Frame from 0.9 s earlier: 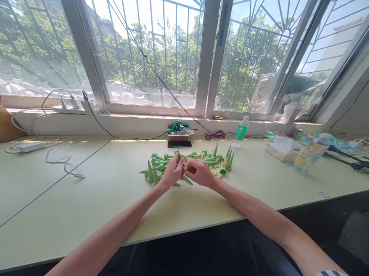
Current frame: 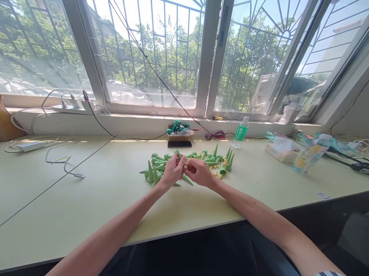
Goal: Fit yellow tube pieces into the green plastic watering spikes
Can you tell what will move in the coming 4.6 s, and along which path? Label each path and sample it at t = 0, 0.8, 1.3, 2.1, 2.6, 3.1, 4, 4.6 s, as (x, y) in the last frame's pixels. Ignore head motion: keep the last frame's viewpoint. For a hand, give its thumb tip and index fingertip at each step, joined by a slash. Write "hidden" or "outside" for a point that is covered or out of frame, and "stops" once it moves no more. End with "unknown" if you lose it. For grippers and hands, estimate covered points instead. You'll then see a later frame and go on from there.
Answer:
green plastic watering spike: (180, 159) (179, 156) (179, 157) (179, 161) (181, 160) (185, 161) (193, 168) (190, 170)
small yellow tube piece: (186, 166) (185, 165) (186, 166) (184, 161) (187, 159) (189, 159) hidden hidden
left hand: (187, 157)/(184, 162) (186, 155)/(183, 158) (185, 156)/(182, 160) (183, 153)/(180, 160) (185, 154)/(181, 159) (190, 163)/(185, 167) (195, 173)/(191, 175) (194, 173)/(194, 171)
right hand: (186, 169)/(190, 171) (185, 167)/(189, 169) (185, 167)/(190, 169) (186, 164)/(187, 167) (188, 160)/(192, 165) (190, 158)/(198, 168) (194, 154)/(195, 166) (189, 160)/(191, 166)

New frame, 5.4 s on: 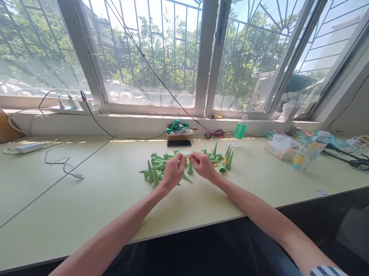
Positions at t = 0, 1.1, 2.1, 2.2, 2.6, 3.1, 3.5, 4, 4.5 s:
green plastic watering spike: (187, 178) (187, 178) (187, 178) (187, 178) (187, 178) (187, 178) (191, 177) (193, 173) (192, 171)
left hand: (186, 158)/(185, 163) (184, 162)/(185, 159) (185, 168)/(186, 165) (185, 168)/(186, 165) (184, 169)/(187, 166) (181, 169)/(185, 167) (182, 169)/(187, 169) (185, 171)/(189, 170) (188, 173)/(192, 171)
right hand: (190, 157)/(193, 164) (197, 151)/(195, 152) (193, 166)/(192, 167) (194, 165)/(194, 166) (195, 163)/(195, 164) (195, 156)/(195, 160) (197, 152)/(195, 157) (198, 150)/(195, 154) (194, 153)/(191, 156)

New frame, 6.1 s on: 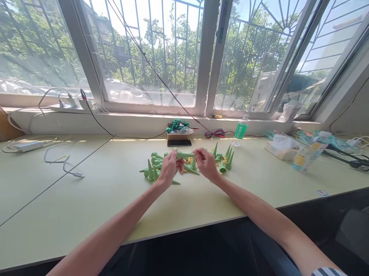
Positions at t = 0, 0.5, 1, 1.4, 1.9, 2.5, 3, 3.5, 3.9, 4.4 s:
green plastic watering spike: (184, 156) (187, 158) (186, 162) (192, 171) (192, 167) (190, 163) (188, 164) stops
small yellow tube piece: hidden hidden hidden hidden hidden hidden hidden hidden (197, 158) (189, 160)
left hand: (179, 149)/(182, 157) (183, 153)/(183, 160) (193, 161)/(191, 167) (196, 173)/(192, 178) (195, 171)/(191, 174) (192, 168)/(184, 173) (191, 169)/(183, 174) (190, 169)/(184, 174) stops
right hand: (196, 153)/(193, 156) (197, 151)/(197, 149) (195, 153)/(195, 149) (196, 150)/(195, 151) (201, 148)/(201, 157) (197, 164)/(199, 164) (200, 168)/(200, 167) (201, 166)/(200, 167) (198, 161)/(198, 162) (190, 162)/(191, 164)

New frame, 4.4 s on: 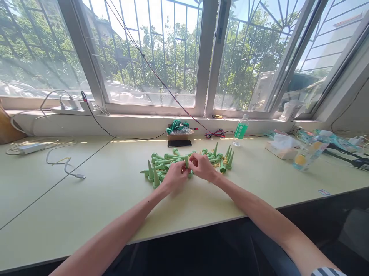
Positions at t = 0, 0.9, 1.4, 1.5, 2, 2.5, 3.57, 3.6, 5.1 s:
small yellow tube piece: (190, 160) hidden hidden hidden (188, 160) (188, 164) hidden hidden (187, 170)
left hand: (189, 168)/(186, 173) (188, 164)/(185, 171) (186, 158)/(183, 168) (186, 158)/(184, 167) (188, 158)/(185, 164) (188, 159)/(185, 163) (186, 158)/(180, 166) (186, 158)/(180, 166) (188, 160)/(183, 167)

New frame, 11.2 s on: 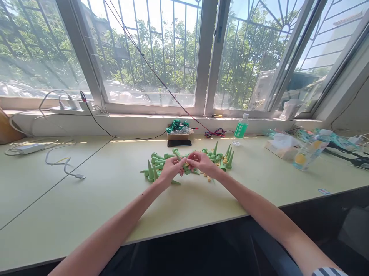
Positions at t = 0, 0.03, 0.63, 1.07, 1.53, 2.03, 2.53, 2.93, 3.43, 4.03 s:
right hand: (186, 161)/(189, 161) (187, 161)/(189, 161) (186, 162)/(189, 162) (186, 161)/(189, 163) (185, 161)/(189, 164) (184, 161)/(189, 167) (184, 164)/(187, 167) (183, 164)/(188, 168) (184, 163)/(189, 168) (185, 162)/(192, 168)

